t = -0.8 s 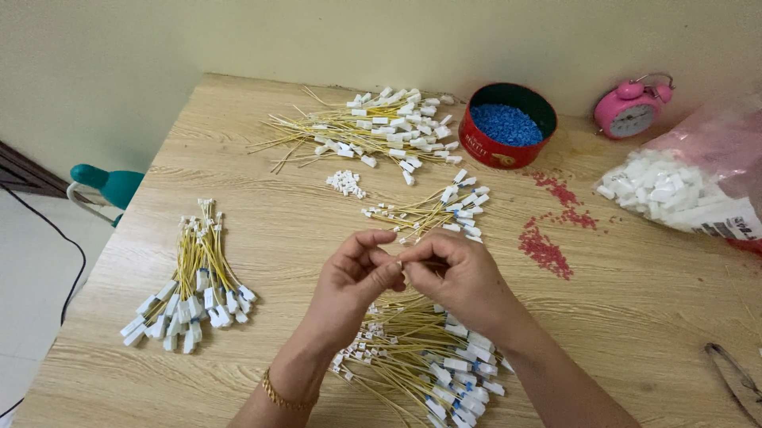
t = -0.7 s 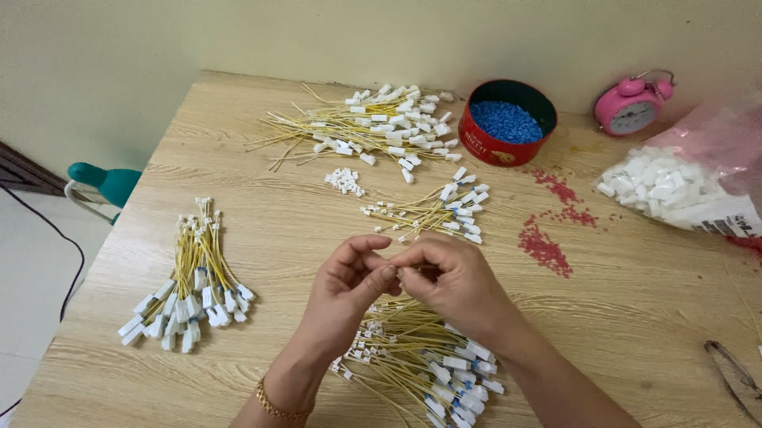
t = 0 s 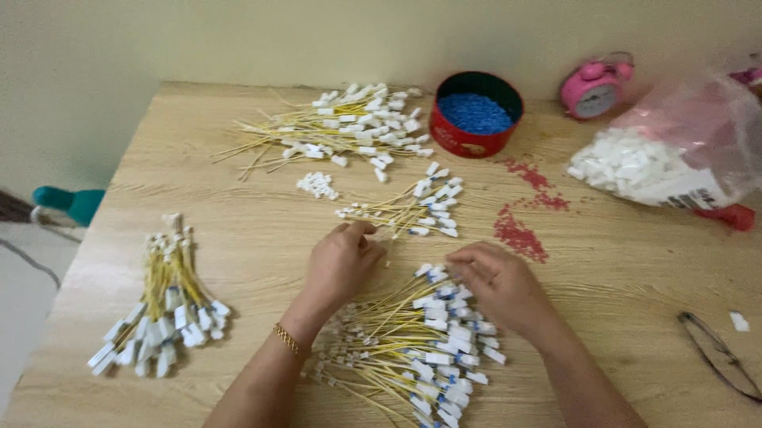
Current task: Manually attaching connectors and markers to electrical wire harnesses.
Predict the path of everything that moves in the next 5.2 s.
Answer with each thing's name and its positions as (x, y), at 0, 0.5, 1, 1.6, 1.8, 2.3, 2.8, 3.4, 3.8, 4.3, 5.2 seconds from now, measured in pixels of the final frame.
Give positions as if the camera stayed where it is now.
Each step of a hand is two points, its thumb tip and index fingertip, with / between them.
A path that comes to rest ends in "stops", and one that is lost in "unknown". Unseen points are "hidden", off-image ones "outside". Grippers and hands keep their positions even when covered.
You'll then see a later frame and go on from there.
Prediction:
yellow wire with white connectors: hidden (392, 224) (395, 218) (389, 216) (391, 218) (367, 241) (368, 257) (372, 266) hidden hidden hidden
left hand: (377, 246)/(369, 236) (381, 237)/(371, 236) (358, 210)/(358, 205) (354, 208)/(351, 204) (352, 211)/(358, 207) (357, 245)/(350, 219) (363, 260)/(359, 228) (366, 271)/(365, 237) (351, 289)/(355, 266) (363, 267)/(360, 258) (374, 226)/(370, 222)
right hand: (456, 270)/(448, 265) (510, 211)/(510, 206) (497, 206)/(506, 208) (489, 197)/(484, 191) (456, 207)/(450, 200) (375, 248)/(372, 238) (373, 264)/(371, 258) (382, 270)/(376, 265) (397, 257)/(393, 252) (496, 209)/(500, 207) (459, 213)/(449, 208)

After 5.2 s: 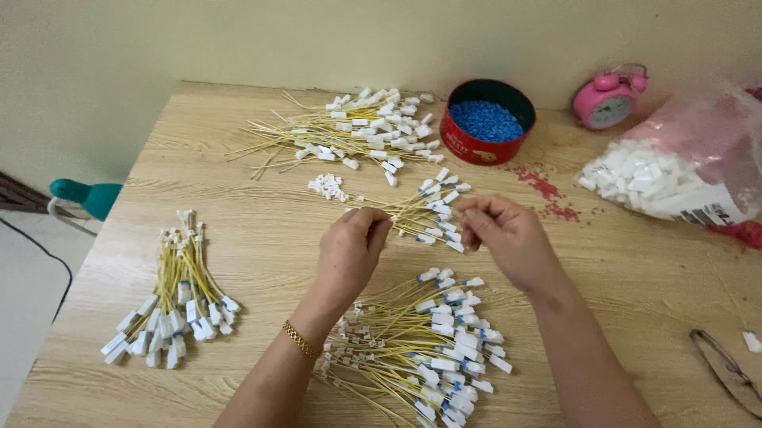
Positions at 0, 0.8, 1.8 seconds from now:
yellow wire with white connectors: (414, 229) (380, 237) (382, 248)
left hand: (387, 224)/(383, 220) (368, 244)/(363, 222) (375, 255)/(372, 227)
right hand: (472, 214)/(461, 209) (390, 247)/(385, 239) (387, 259)/(389, 252)

